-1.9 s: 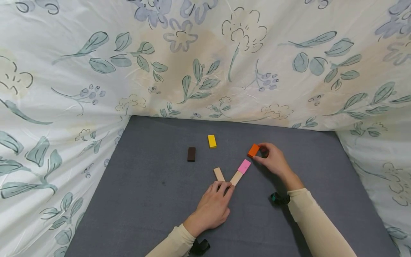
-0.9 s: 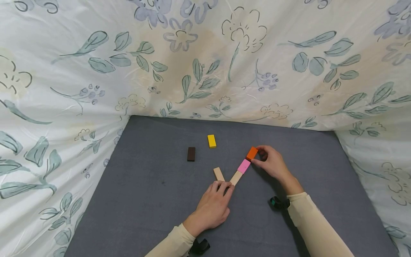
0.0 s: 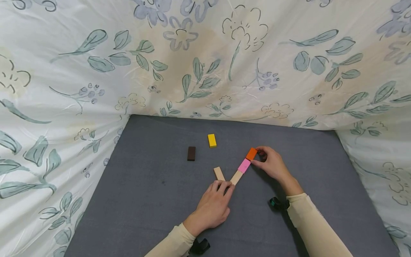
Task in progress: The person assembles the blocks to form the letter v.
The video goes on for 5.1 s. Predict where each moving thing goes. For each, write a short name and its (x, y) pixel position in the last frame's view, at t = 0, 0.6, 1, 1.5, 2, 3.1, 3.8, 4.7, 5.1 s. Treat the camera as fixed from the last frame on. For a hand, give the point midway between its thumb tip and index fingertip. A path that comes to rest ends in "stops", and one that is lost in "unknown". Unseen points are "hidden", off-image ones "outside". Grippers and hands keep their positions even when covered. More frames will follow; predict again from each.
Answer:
right hand: (256, 155) (256, 156) (255, 154) (255, 154) (255, 154) (255, 154) (258, 152) (255, 161) (249, 167)

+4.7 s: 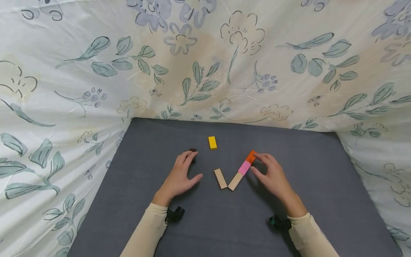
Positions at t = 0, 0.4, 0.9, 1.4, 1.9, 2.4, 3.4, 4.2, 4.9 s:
left hand: (201, 164) (196, 158) (193, 156) (193, 154) (193, 154) (193, 154) (193, 154) (194, 155) (195, 157)
right hand: (255, 162) (250, 169) (244, 175) (236, 184) (230, 191) (229, 194) stops

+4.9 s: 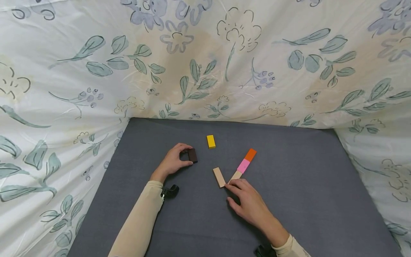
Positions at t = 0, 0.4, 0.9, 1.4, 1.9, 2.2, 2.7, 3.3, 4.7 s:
dark brown block: (193, 156) (194, 156) (196, 157) (199, 157) (202, 158) (206, 160) (211, 162) (212, 162) hidden
left hand: (193, 156) (195, 156) (197, 157) (199, 157) (204, 159) (208, 160) (212, 163) (214, 163) unknown

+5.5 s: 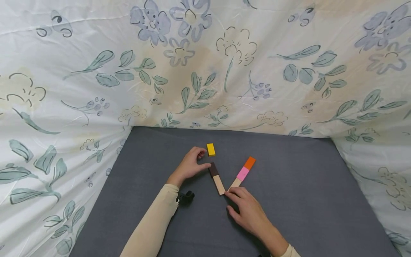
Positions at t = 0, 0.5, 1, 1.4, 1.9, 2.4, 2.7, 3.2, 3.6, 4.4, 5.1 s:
left hand: (210, 158) (208, 150) (210, 149) (210, 149) (211, 149) (211, 149) (211, 149) (211, 150) (211, 150) (209, 151) (208, 155)

